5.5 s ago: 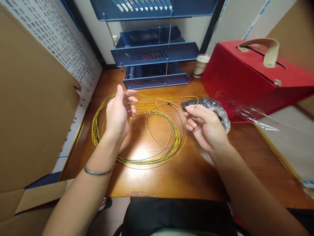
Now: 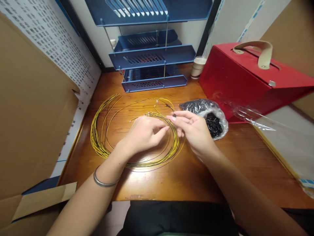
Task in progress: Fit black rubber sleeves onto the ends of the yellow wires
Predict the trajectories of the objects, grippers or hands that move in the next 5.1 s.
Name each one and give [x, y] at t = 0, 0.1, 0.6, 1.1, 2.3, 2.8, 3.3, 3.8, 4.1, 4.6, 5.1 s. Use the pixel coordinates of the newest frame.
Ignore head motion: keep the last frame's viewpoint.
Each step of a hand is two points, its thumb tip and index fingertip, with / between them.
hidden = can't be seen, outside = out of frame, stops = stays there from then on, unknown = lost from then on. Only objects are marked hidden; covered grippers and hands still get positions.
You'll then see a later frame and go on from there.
small black rubber sleeve: [174, 116] [175, 115] [174, 115] [172, 116] [172, 116] [175, 113] [177, 112] [169, 116] stops
left hand: [167, 129]/[163, 136] [167, 131]/[161, 138] [170, 124]/[171, 129] [168, 125]/[169, 129] [171, 125]/[168, 133] [174, 128]/[170, 135] [172, 131]/[165, 140] [169, 117]/[166, 117] [168, 118]/[167, 121] [167, 119]/[165, 123] [167, 119]/[169, 121]
right hand: [169, 118]/[172, 116] [169, 117]/[172, 115] [171, 116]/[170, 114] [169, 118]/[168, 116] [167, 120]/[170, 116] [171, 115]/[175, 114] [171, 114]/[176, 113] [170, 116]/[167, 114] [170, 117]/[166, 115] [168, 119]/[164, 115] [168, 118]/[167, 116]

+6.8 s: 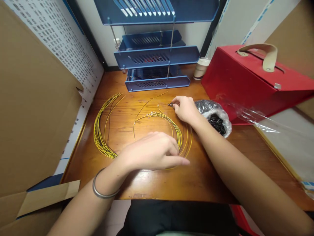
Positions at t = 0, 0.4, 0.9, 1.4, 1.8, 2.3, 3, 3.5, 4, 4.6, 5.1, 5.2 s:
thin yellow wire: [134, 131] [142, 153] [139, 155] [165, 180] [169, 184] stops
thin yellow wire: hidden hidden hidden hidden hidden hidden [161, 115] [166, 113] [180, 123] [190, 123] [171, 114] [171, 113]
left hand: [188, 161]/[170, 164] [145, 103]/[139, 103] [141, 106]/[139, 107] [115, 123]/[109, 127] [146, 116]/[148, 110] [155, 119]/[159, 104] [159, 108]/[157, 109] [161, 104]/[160, 104] [174, 126]/[176, 120] [182, 144]/[182, 133] [171, 109]/[173, 113] [168, 106]/[170, 113]
right hand: [175, 105]/[171, 103] [171, 120]/[170, 116] [170, 129]/[172, 129] [172, 131]/[175, 132] [170, 119]/[169, 118] [169, 118]/[170, 113] [170, 129]/[170, 122] [171, 118]/[167, 113] [180, 110]/[179, 111] [200, 98]/[198, 97] [175, 116]/[173, 117] [175, 117]/[172, 118]

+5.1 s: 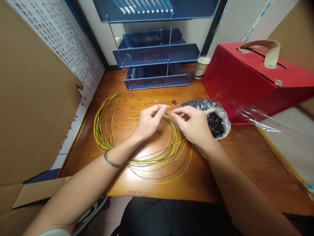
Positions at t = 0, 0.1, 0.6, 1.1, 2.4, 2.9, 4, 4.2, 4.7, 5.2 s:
thin yellow wire: [168, 112] [168, 111] [183, 134] [183, 135] [167, 119] [173, 136] [182, 144] [180, 121] [169, 115] [170, 119]
left hand: [168, 106]/[171, 111] [164, 103]/[167, 111] [181, 126]/[174, 129] [179, 143]/[173, 139] [169, 110]/[162, 116] [170, 158]/[159, 154] [171, 156]/[159, 154] [182, 139]/[164, 146] [164, 103]/[158, 118] [170, 108]/[172, 118]
right hand: [172, 114]/[170, 115] [173, 114]/[170, 116] [176, 109]/[173, 110] [179, 106]/[175, 105] [172, 124]/[169, 128] [172, 120]/[169, 121] [176, 120]/[172, 108] [175, 121]/[171, 111] [173, 120]/[175, 117] [171, 123]/[172, 121]

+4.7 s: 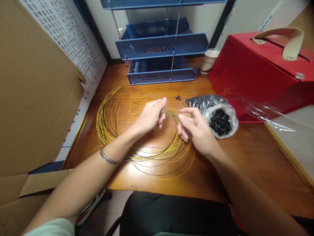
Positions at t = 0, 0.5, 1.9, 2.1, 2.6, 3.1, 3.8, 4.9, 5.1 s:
thin yellow wire: [173, 110] [174, 115] [185, 139] [178, 111] [168, 111] [172, 139] [177, 122] [172, 111] [174, 112]
left hand: [168, 98]/[161, 113] [174, 103]/[177, 114] [171, 153]/[160, 151] [185, 135]/[164, 141] [160, 87]/[156, 108] [169, 159]/[155, 154] [184, 117]/[168, 131] [187, 141]/[178, 141] [188, 128]/[178, 126]
right hand: [178, 115]/[179, 113] [175, 119]/[176, 117] [189, 110]/[183, 112] [183, 115]/[178, 119] [173, 122]/[171, 128] [173, 123]/[169, 128] [176, 123]/[172, 129] [180, 117]/[175, 122] [181, 116]/[176, 123]

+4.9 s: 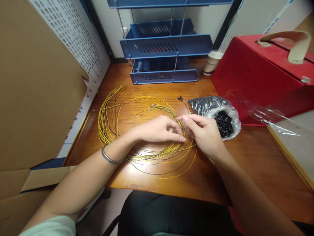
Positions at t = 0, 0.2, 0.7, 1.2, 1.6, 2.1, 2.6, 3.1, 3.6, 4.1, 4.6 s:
thin yellow wire: [175, 111] [176, 112] [171, 109] [169, 107] [181, 108] [205, 135] [192, 127] [205, 102] [196, 105] [190, 95] [169, 128]
left hand: [189, 142]/[179, 142] [190, 128]/[180, 127] [159, 87]/[158, 104] [126, 74]/[137, 94] [118, 75]/[134, 90] [141, 77]/[151, 88] [172, 98]/[172, 104] [188, 133]/[192, 120] [178, 102]/[188, 107] [167, 94]/[164, 112] [137, 107]/[124, 113]
right hand: [182, 118]/[178, 123] [184, 117]/[178, 123] [184, 114]/[181, 124] [188, 112]/[188, 121] [204, 102]/[200, 113] [191, 116]/[192, 133] [199, 104]/[195, 118] [221, 94]/[209, 108] [191, 109]/[186, 119] [214, 97]/[210, 113] [233, 95]/[218, 104]

